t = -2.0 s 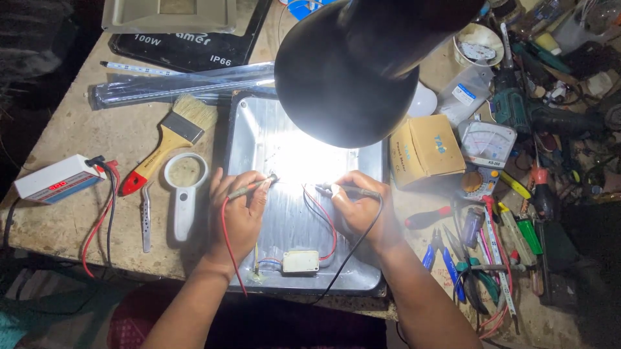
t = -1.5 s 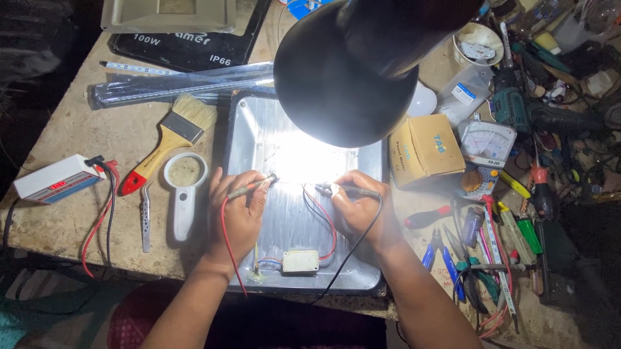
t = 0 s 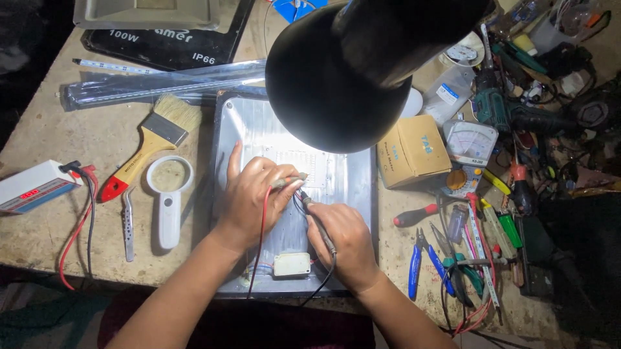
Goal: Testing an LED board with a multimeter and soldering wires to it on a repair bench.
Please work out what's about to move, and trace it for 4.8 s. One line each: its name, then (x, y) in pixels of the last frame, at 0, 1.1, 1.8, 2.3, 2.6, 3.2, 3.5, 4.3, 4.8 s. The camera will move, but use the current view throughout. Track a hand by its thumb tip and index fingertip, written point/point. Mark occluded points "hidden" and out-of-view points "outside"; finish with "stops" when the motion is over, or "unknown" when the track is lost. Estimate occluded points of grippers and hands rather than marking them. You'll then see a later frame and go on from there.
red test probe: (286, 181) (308, 180) (307, 180) (307, 180) (305, 180) (246, 190) (244, 191) stops
left hand: (301, 182)/(295, 176) (314, 176)/(311, 175) (315, 178)/(311, 176) (303, 176)/(309, 176) (299, 179)/(303, 175) (259, 190)/(255, 182) (258, 191)/(253, 184) stops

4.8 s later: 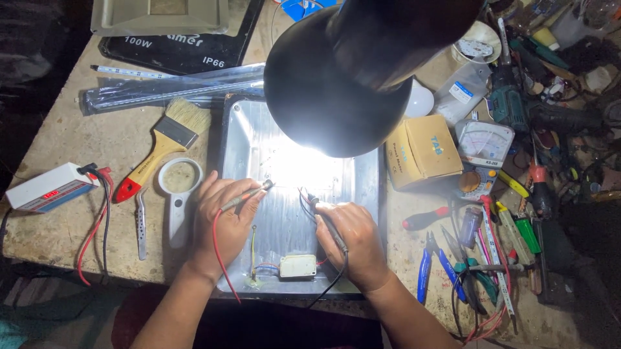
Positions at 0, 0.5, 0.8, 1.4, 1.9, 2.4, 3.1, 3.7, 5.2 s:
red test probe: (246, 196) (280, 202) (282, 201) (280, 202) (279, 204) (279, 203) (280, 204) (283, 204) (289, 203)
black test probe: (328, 224) (346, 216) (345, 214) (344, 214) (343, 214) (344, 213) (344, 212) (350, 212) (350, 211)
left hand: (265, 195)/(256, 188) (293, 202)/(291, 193) (293, 199)/(294, 191) (294, 199)/(294, 191) (294, 200)/(293, 192) (294, 202)/(293, 193) (294, 202)/(293, 194) (296, 202)/(295, 193) (301, 201)/(301, 191)
right hand: (319, 220)/(313, 212) (336, 209)/(335, 202) (334, 207)/(333, 201) (332, 209)/(331, 201) (334, 209)/(331, 201) (334, 209)/(333, 199) (334, 207)/(333, 199) (341, 206)/(339, 198) (340, 205)/(337, 197)

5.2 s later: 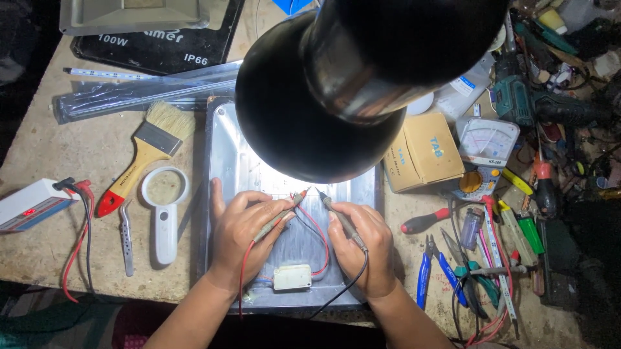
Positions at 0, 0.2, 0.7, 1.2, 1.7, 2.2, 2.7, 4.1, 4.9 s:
red test probe: (278, 217) (274, 218) (248, 215) (234, 215) (232, 211) (233, 211) (236, 210) stops
black test probe: (344, 223) (345, 223) (334, 227) stops
left hand: (291, 214)/(291, 203) (288, 214)/(288, 204) (263, 214)/(259, 206) (251, 210)/(246, 204) (248, 208)/(244, 201) (248, 208)/(244, 201) (252, 208)/(246, 201) stops
right hand: (334, 216)/(331, 208) (335, 216)/(332, 207) (321, 224)/(319, 214) stops

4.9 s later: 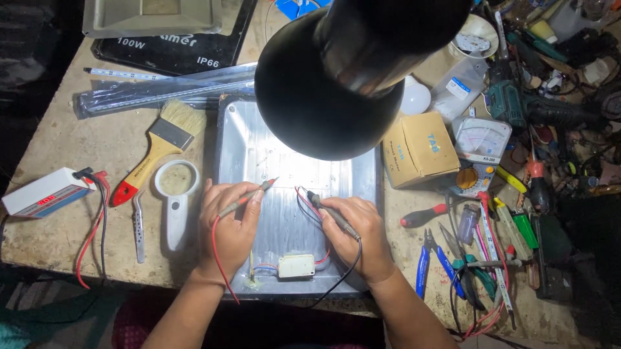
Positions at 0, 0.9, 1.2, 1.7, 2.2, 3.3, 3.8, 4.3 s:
red test probe: (247, 198) (246, 198) (245, 198) (246, 198) (281, 197) (297, 201) (244, 213) (109, 318)
black test probe: (333, 214) (333, 214) (333, 214) (333, 214) (331, 220) (334, 224) (344, 217) (184, 345)
left hand: (262, 196)/(256, 190) (260, 196)/(257, 188) (260, 195)/(257, 188) (261, 196)/(258, 188) (301, 192)/(297, 184) (314, 196)/(310, 190) (262, 210)/(256, 198) (91, 319)/(96, 304)
right hand: (323, 213)/(319, 203) (322, 212)/(319, 202) (322, 212)/(319, 202) (323, 212)/(320, 202) (323, 215)/(318, 205) (325, 213)/(321, 204) (328, 214)/(328, 204) outside

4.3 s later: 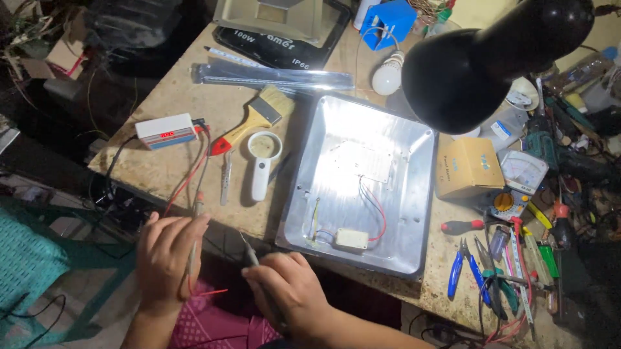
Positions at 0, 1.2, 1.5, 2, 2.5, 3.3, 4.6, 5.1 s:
red test probe: (193, 242) (204, 196) stops
black test probe: (260, 274) (241, 193) stops
solder wire: hidden hidden hidden hidden hidden hidden (275, 308) (314, 302)
left hand: (201, 229)/(208, 217) (292, 308)/(291, 304) (301, 275)/(286, 265) (300, 277)/(283, 261) (297, 272)/(288, 256) (293, 270)/(287, 260) (229, 310)/(238, 286) (316, 277)/(323, 240)
right hand: (253, 277)/(247, 272) (366, 324)/(363, 317) (338, 336)/(336, 326) (319, 328)/(319, 318) (294, 301)/(295, 274) (291, 267)/(289, 261) (324, 281)/(311, 283) outside/(592, 341)

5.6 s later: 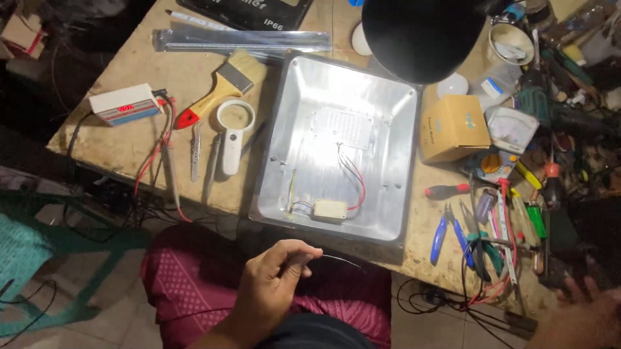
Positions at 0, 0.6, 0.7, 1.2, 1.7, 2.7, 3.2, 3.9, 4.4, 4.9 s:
solder wire: (337, 258) (381, 208) (373, 195) (373, 172) (339, 103) (350, 131) stops
soldering iron: hidden (414, 193) (406, 180) (409, 164) (453, 149) (413, 157) stops
left hand: (308, 256)/(315, 251) (366, 213)/(369, 206) (362, 201)/(363, 197) (355, 172)/(355, 173) (326, 111)/(325, 107) (341, 135)/(339, 141) stops
right hand: (616, 295)/(604, 287) (390, 219)/(408, 209) (387, 199)/(400, 194) (385, 186)/(404, 172) (450, 155)/(451, 146) (414, 155)/(411, 154) stops

